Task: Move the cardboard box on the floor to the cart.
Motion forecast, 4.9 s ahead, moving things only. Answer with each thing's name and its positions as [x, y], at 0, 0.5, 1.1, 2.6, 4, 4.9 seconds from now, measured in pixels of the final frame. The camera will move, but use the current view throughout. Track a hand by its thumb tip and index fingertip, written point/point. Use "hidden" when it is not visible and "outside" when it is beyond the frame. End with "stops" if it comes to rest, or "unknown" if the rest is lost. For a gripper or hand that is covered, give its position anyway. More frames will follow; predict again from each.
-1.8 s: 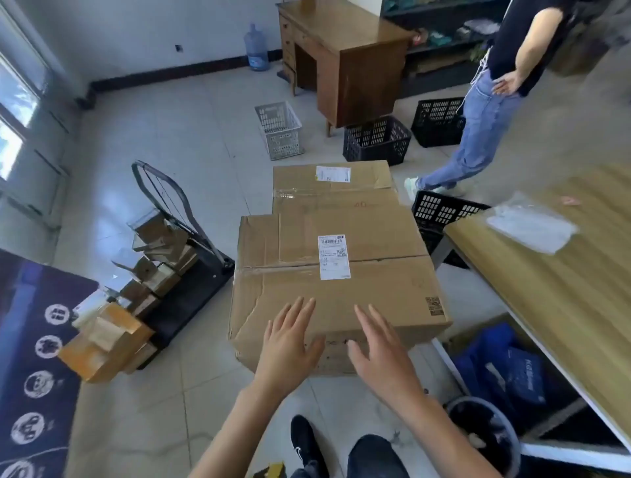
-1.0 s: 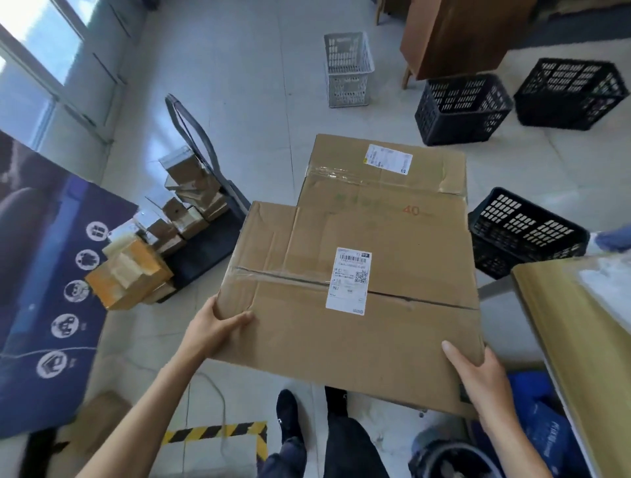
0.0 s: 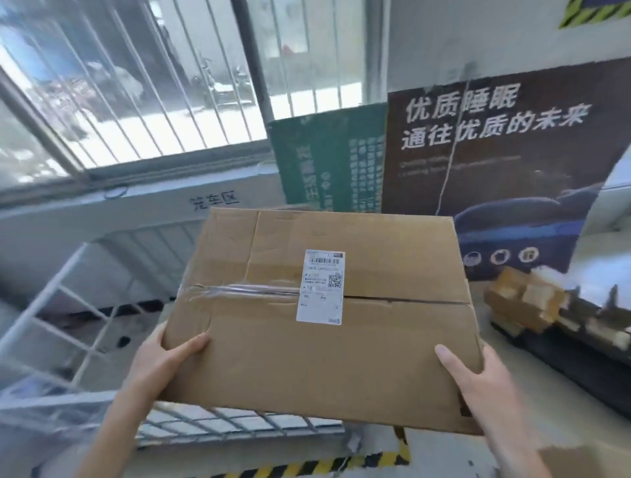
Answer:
brown cardboard box with white label and dark taped seam: [325, 307] [142, 313] [188, 261] [278, 316] [240, 253] [240, 253]
left hand: [209, 338]/[192, 327] [24, 369]/[28, 368] [122, 286]/[113, 290] [254, 355]/[259, 335] [237, 279]/[252, 262] outside
right hand: [436, 343]/[457, 340] [255, 315]/[277, 315] [257, 263]/[269, 266] [303, 349]/[305, 329] [250, 288]/[269, 268] outside

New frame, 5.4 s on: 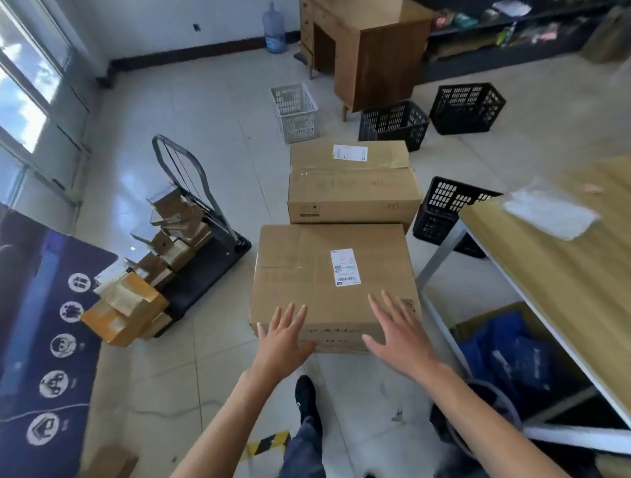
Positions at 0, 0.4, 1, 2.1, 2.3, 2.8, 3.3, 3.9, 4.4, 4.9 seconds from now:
brown cardboard box with red-stamped white label: [335, 273] [335, 273] [332, 300] outside outside outside outside outside outside outside
left hand: [314, 338]/[301, 300] [285, 308]/[264, 277] [277, 303]/[260, 293] outside unknown
right hand: [364, 333]/[373, 291] [364, 307]/[379, 279] [388, 293]/[418, 283] [221, 418]/[213, 347] outside outside outside outside outside outside

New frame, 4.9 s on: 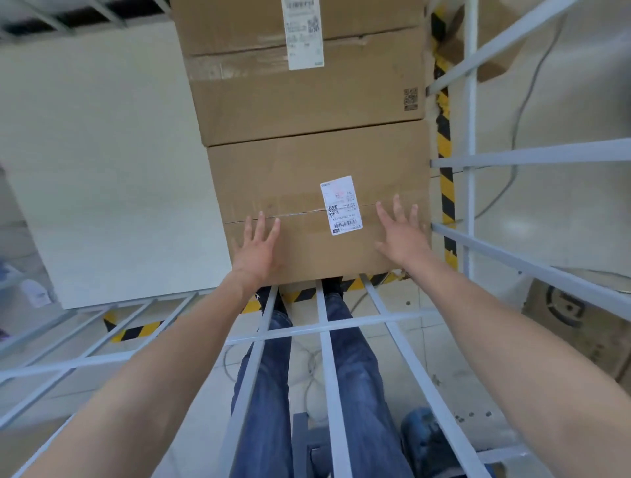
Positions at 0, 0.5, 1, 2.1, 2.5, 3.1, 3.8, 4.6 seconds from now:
brown cardboard box with red-stamped white label: [320, 202] [347, 202] stops
left hand: [275, 258]/[274, 219] [279, 337]/[262, 231] unknown
right hand: [380, 244]/[380, 202] [387, 355]/[453, 264] unknown

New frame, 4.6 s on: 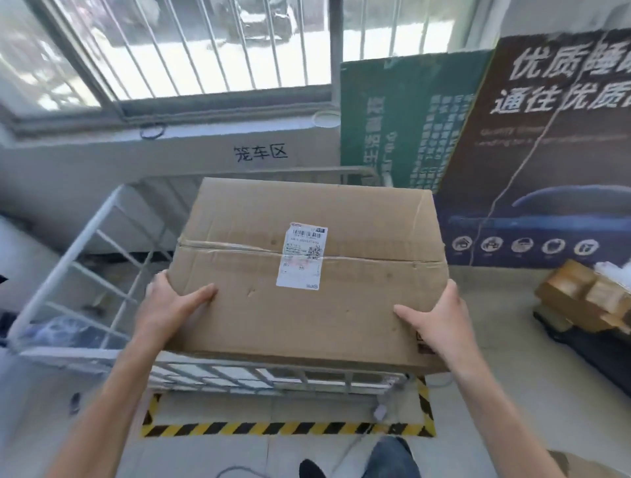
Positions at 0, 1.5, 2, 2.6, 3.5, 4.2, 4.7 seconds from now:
creased brown cardboard box with clear tape and white label: [309, 268] [189, 279] [217, 304] [230, 273] [234, 264] stops
left hand: [215, 287]/[177, 277] [147, 286]/[138, 288] [196, 329]/[194, 311] [216, 301]/[218, 284] [223, 284]/[227, 271] [242, 300]/[261, 280] [363, 455]/[407, 437]
right hand: [394, 307]/[445, 283] [226, 286]/[254, 279] [238, 336]/[250, 317] [241, 305]/[249, 288] [238, 281]/[247, 270] [245, 308]/[273, 297] outside

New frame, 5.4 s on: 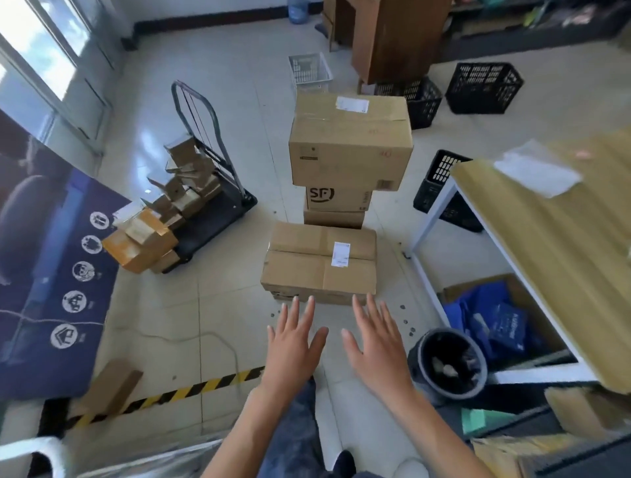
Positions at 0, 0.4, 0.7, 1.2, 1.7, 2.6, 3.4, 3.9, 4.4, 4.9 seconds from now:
cardboard box with crossed brown tape and yellow-marked label: [321, 258] [321, 258] [321, 258] [321, 258] [314, 259] [166, 269] outside hidden outside outside
left hand: [324, 325]/[309, 293] [309, 250]/[301, 236] [307, 250]/[298, 239] [285, 271]/[264, 257] [277, 263]/[263, 256] [106, 369]/[20, 420] unknown
right hand: [345, 327]/[358, 293] [336, 250]/[348, 232] [335, 252]/[344, 239] [350, 279]/[368, 261] [354, 277]/[380, 272] [258, 231]/[271, 196] outside outside outside outside

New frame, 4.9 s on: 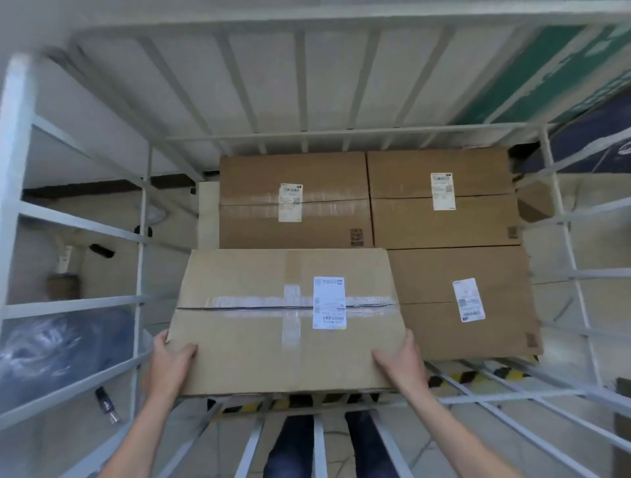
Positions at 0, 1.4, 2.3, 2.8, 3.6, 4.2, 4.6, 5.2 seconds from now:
cardboard box with crossed brown tape and yellow-marked label: [291, 315] [295, 305] [315, 314] [315, 314] hidden hidden hidden hidden
left hand: [194, 345]/[172, 334] [299, 342]/[295, 307] [430, 407]/[408, 347] outside outside outside outside outside
right hand: [373, 351]/[392, 336] [340, 339]/[339, 312] [480, 401]/[485, 352] outside outside outside outside outside

